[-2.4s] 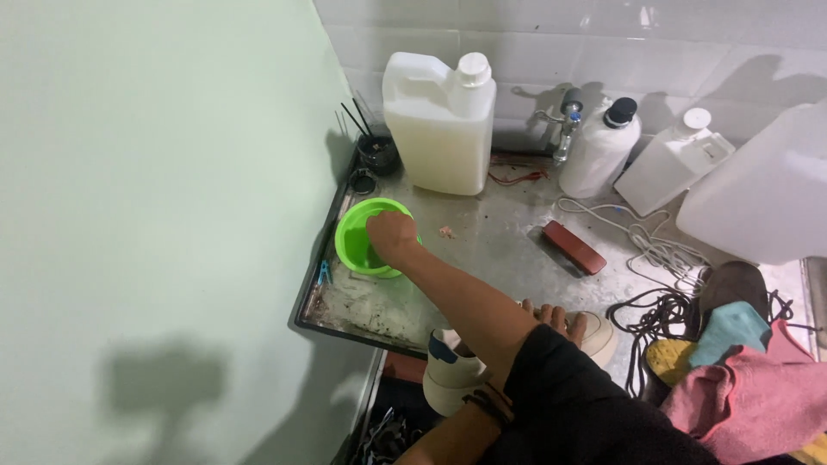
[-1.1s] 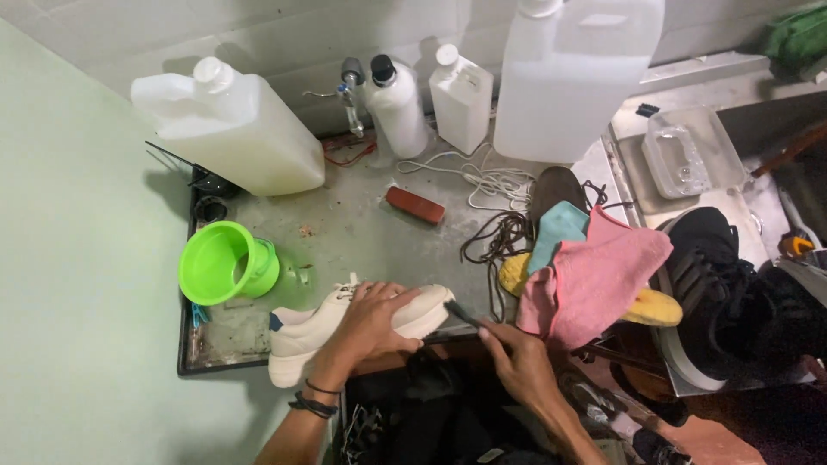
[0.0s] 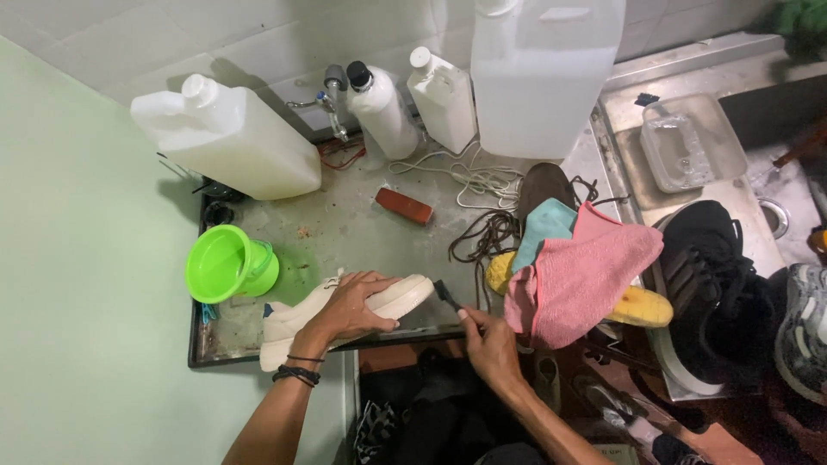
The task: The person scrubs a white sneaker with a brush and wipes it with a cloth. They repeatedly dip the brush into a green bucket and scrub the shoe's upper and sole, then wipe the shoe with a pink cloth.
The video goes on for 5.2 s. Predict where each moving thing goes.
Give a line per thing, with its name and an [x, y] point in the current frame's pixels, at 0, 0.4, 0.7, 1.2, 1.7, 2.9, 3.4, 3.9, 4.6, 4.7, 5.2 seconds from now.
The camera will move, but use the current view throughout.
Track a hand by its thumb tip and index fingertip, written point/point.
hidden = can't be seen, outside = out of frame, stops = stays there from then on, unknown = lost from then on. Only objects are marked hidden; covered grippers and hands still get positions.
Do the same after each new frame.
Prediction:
small black scrubbing brush: [451, 300] [451, 300] [445, 302] [442, 315] [433, 320] [448, 306] [439, 316] [447, 306] [442, 304] [423, 323] [434, 307]
left hand: [394, 328]/[404, 282] [395, 329]/[404, 282] [397, 338]/[409, 288] [398, 349]/[407, 293] [398, 350]/[407, 298] [397, 351]/[409, 297] [398, 349]/[404, 297] [397, 350]/[403, 298] [391, 343]/[404, 294] [391, 340]/[405, 291] [386, 336]/[400, 288]
right hand: [462, 315]/[461, 307] [461, 314]/[462, 306] [458, 315]/[457, 307] [458, 331]/[458, 322] [451, 334]/[448, 325] [466, 320]/[466, 317] [453, 329]/[453, 324] [459, 320]/[458, 316] [456, 323]/[453, 312] [440, 340]/[440, 328] [447, 326]/[447, 314]

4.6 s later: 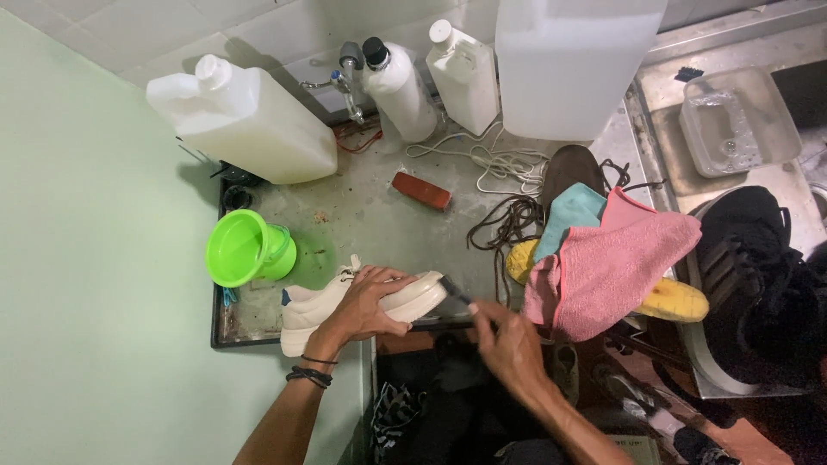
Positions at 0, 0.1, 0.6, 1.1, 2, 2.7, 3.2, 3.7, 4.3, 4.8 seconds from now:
small black scrubbing brush: [459, 293] [439, 312] [450, 296] [448, 293] [436, 300] [451, 292] [450, 292] [451, 293] [460, 292] [466, 291]
left hand: [406, 331]/[420, 282] [406, 328]/[420, 279] [401, 324]/[416, 276] [404, 313]/[417, 269] [404, 310]/[416, 269] [405, 311]/[418, 269] [403, 311]/[416, 269] [405, 311]/[418, 269] [406, 324]/[418, 277] [408, 336]/[422, 288]
right hand: [473, 313]/[470, 302] [456, 330]/[456, 317] [464, 316]/[464, 303] [463, 314]/[463, 303] [449, 323]/[449, 310] [462, 315]/[465, 303] [466, 314]/[464, 302] [469, 314]/[464, 304] [474, 311]/[469, 302] [485, 307]/[479, 308]

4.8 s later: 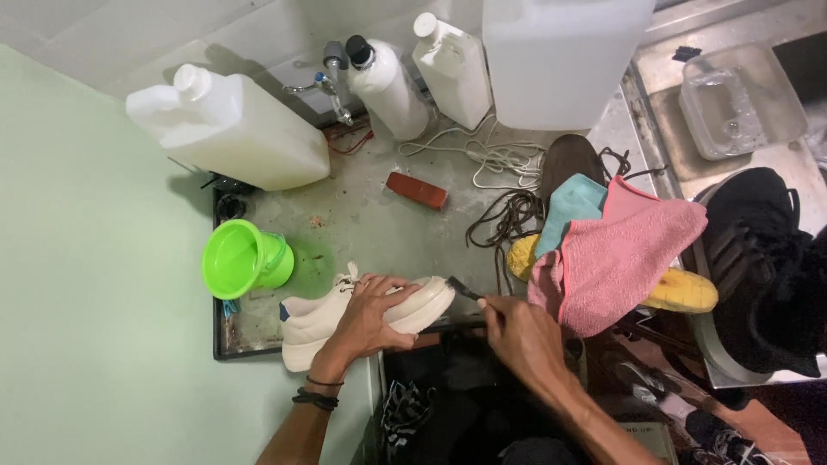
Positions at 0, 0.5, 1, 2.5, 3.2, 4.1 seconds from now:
small black scrubbing brush: [468, 292] [457, 307] [454, 312] [448, 300] [463, 290] [457, 300]
right hand: [488, 307]/[481, 308] [479, 319]/[472, 309] [475, 323]/[482, 349] [465, 314]/[464, 308] [477, 302]/[476, 298] [471, 320]/[471, 307]

